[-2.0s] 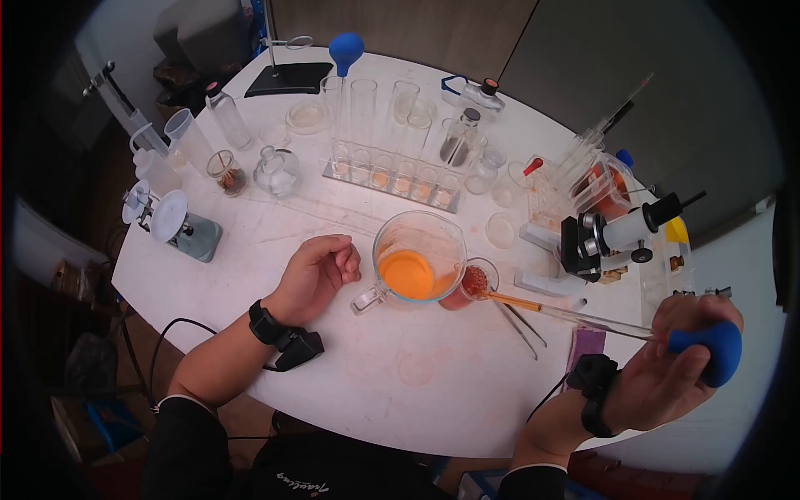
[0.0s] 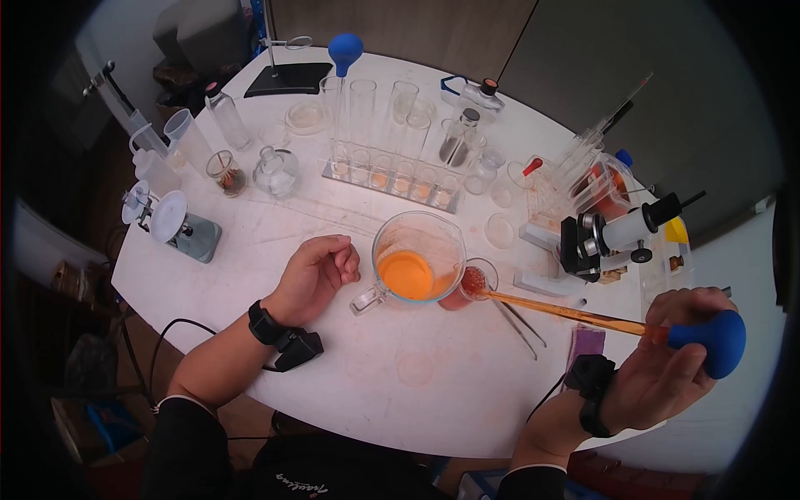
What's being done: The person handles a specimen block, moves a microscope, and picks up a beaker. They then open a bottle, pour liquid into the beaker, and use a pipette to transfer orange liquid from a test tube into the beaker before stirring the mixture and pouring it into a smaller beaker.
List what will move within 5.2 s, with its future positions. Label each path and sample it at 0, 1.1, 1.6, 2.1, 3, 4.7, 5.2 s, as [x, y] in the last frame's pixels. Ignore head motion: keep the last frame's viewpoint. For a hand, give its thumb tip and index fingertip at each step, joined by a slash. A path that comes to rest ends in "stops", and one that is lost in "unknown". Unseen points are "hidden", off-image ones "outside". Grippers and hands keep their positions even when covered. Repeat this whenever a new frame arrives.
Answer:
long glass pipette with blue bulb: [612, 324] [621, 328] [622, 326] [621, 328] [606, 314] [599, 336] [596, 333]
right hand: [692, 355]/[702, 285] [741, 366]/[738, 321] [748, 384]/[748, 345] [750, 378]/[749, 337] unknown

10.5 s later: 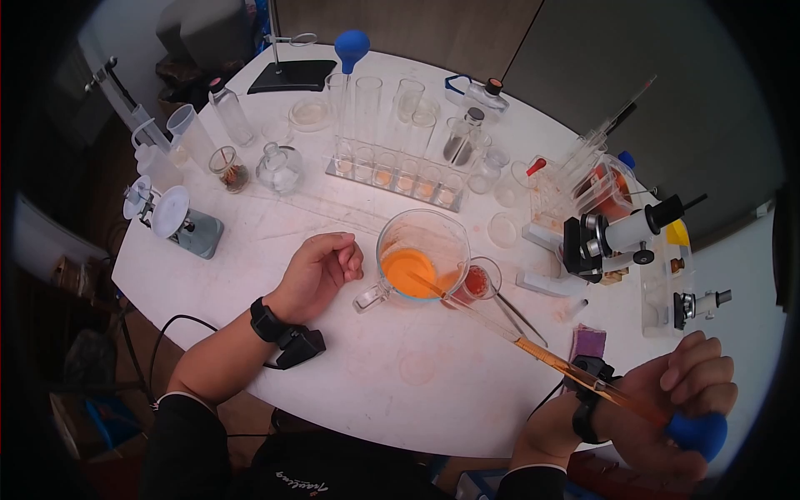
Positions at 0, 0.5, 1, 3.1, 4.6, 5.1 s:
right hand: [696, 475]/[685, 409] [681, 489]/[675, 419] [683, 484]/[669, 420] [686, 472]/[667, 414] [669, 485]/[667, 410] [661, 491]/[694, 387]

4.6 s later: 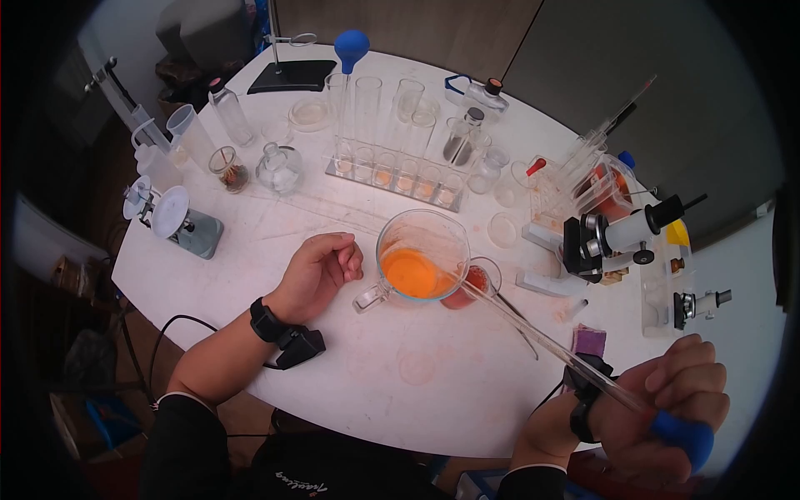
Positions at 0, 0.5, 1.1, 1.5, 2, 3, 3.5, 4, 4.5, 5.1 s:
long glass pipette with blue bulb: [560, 351] [563, 353] [585, 321] [580, 320] [578, 325] [579, 325] [586, 326] [646, 253] [651, 222] [639, 167]
right hand: [669, 486]/[667, 410] [661, 491]/[694, 387] [718, 369]/[740, 315] [725, 376]/[726, 327] [746, 400]/[721, 354] [752, 381]/[722, 360] unknown

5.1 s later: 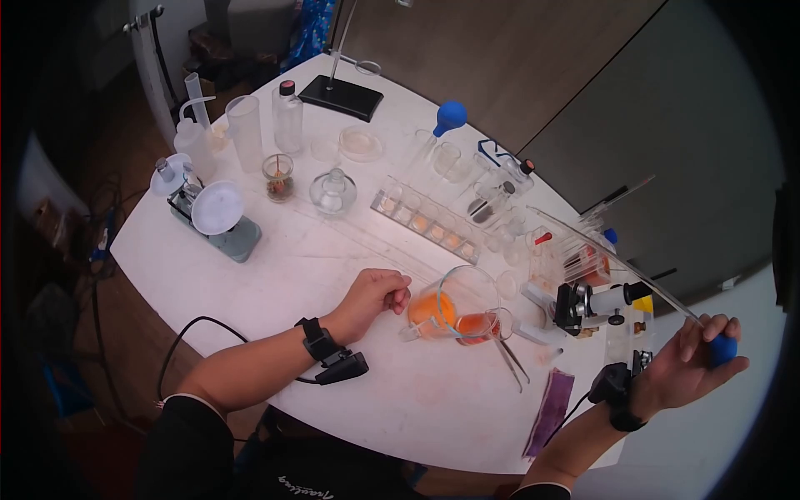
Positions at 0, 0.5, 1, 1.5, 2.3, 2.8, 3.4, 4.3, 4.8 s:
long glass pipette with blue bulb: [632, 269] [628, 267] [623, 260] [619, 241] [583, 201] [575, 202] stops
right hand: [742, 365]/[725, 328] [744, 346]/[723, 310] [741, 319]/[717, 290] [742, 254]/[710, 238] [654, 147]/[638, 155] [635, 149]/[621, 160] [625, 183]/[620, 183] [487, 345]/[515, 317] [466, 343]/[490, 314]

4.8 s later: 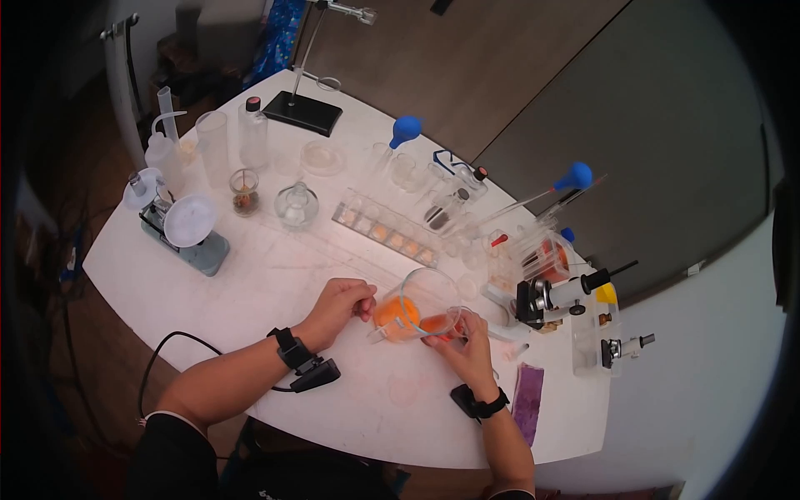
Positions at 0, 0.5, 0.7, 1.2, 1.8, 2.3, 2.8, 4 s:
small glass beaker: [446, 325] [449, 325] [454, 326] [497, 317] [485, 299] [487, 289] [485, 286] [478, 277]
right hand: [432, 342]/[452, 313] [431, 339]/[442, 316] [438, 339]/[447, 320] [484, 327]/[493, 306] [475, 320]/[486, 293] [486, 309]/[494, 278] [492, 304]/[495, 276] [503, 284]/[489, 258]

